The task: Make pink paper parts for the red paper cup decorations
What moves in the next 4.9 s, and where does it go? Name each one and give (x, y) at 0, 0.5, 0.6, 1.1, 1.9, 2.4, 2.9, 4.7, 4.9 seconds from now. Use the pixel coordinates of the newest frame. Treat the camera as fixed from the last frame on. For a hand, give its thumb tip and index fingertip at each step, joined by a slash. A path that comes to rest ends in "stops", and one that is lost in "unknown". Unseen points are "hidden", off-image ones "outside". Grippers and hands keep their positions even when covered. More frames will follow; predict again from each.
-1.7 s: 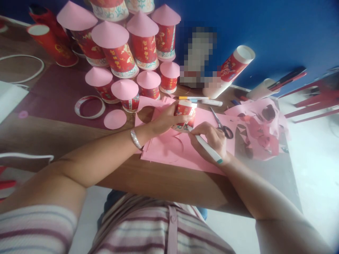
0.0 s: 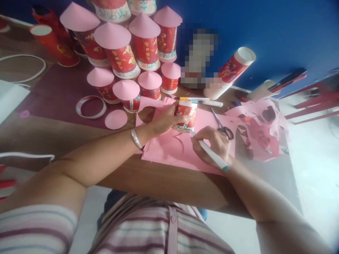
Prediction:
white marker with green end: (211, 153) (211, 153) (209, 154) (208, 155) (205, 152) (209, 147) (215, 145) (207, 144) (207, 143)
right hand: (194, 135)/(194, 142) (194, 136)/(194, 143) (193, 137)/(193, 145) (192, 138)/(193, 147) (192, 135)/(191, 143) (188, 136)/(191, 140) (192, 134)/(195, 138) (192, 132)/(191, 135) (192, 132)/(191, 136)

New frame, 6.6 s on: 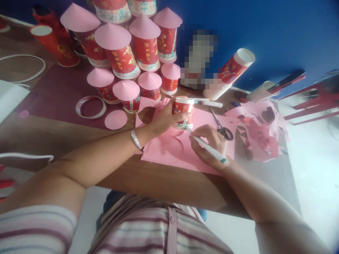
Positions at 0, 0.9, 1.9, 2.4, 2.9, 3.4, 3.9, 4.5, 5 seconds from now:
white marker with green end: (208, 147) (207, 147) (207, 147) (215, 147) (205, 152) (204, 148) (202, 147) (203, 147) (206, 148)
left hand: (192, 114)/(187, 103) (191, 116)/(186, 102) (192, 116)/(187, 103) (192, 116)/(186, 103) (189, 107)/(184, 101) (185, 111)/(184, 97) (187, 112)/(184, 100) stops

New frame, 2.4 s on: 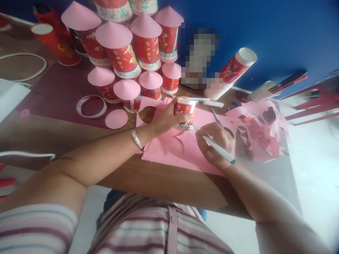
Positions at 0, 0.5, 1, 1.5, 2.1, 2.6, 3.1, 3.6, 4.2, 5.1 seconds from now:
white marker with green end: (216, 147) (206, 151) (205, 147) (203, 147) (204, 146) (207, 148) (204, 148) (204, 148) (203, 148) (207, 154)
left hand: (193, 116)/(187, 102) (190, 107)/(185, 101) (186, 110)/(185, 96) (188, 111)/(185, 100) (188, 111)/(185, 100) (189, 112)/(185, 102) (190, 112)/(184, 103) (191, 113)/(184, 102) (192, 116)/(186, 102) (191, 113)/(183, 103)
right hand: (196, 133)/(194, 136) (191, 140)/(192, 143) (193, 135)/(192, 138) (192, 135)/(192, 139) (193, 133)/(191, 138) (195, 135)/(194, 139) (192, 136)/(190, 139) (192, 135)/(190, 139) (192, 134)/(190, 139) (187, 140)/(188, 145)

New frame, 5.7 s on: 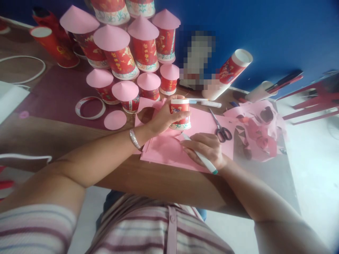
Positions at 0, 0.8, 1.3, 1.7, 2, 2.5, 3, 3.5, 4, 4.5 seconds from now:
left hand: (193, 114)/(182, 100) (190, 114)/(181, 100) (191, 115)/(181, 103) (192, 115)/(179, 104) (192, 115)/(180, 103) (192, 115)/(179, 103) (192, 113)/(179, 103) (188, 109)/(179, 99) (186, 107)/(181, 100) (189, 109)/(182, 100)
right hand: (184, 146)/(180, 145) (186, 141)/(186, 143) (186, 140)/(184, 143) (186, 140)/(183, 142) (186, 139)/(183, 141) (187, 137)/(186, 142) (188, 140)/(187, 146) (188, 139)/(185, 141) (188, 139)/(184, 142) (186, 142)/(182, 143)

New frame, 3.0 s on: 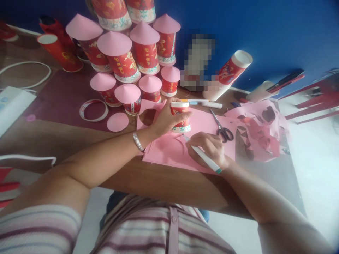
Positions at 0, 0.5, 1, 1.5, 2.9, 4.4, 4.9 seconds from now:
left hand: (193, 114)/(180, 104) (189, 110)/(180, 101) (187, 108)/(182, 101) (190, 110)/(184, 101) (189, 110)/(182, 103) (191, 110)/(184, 105) (193, 110)/(184, 105)

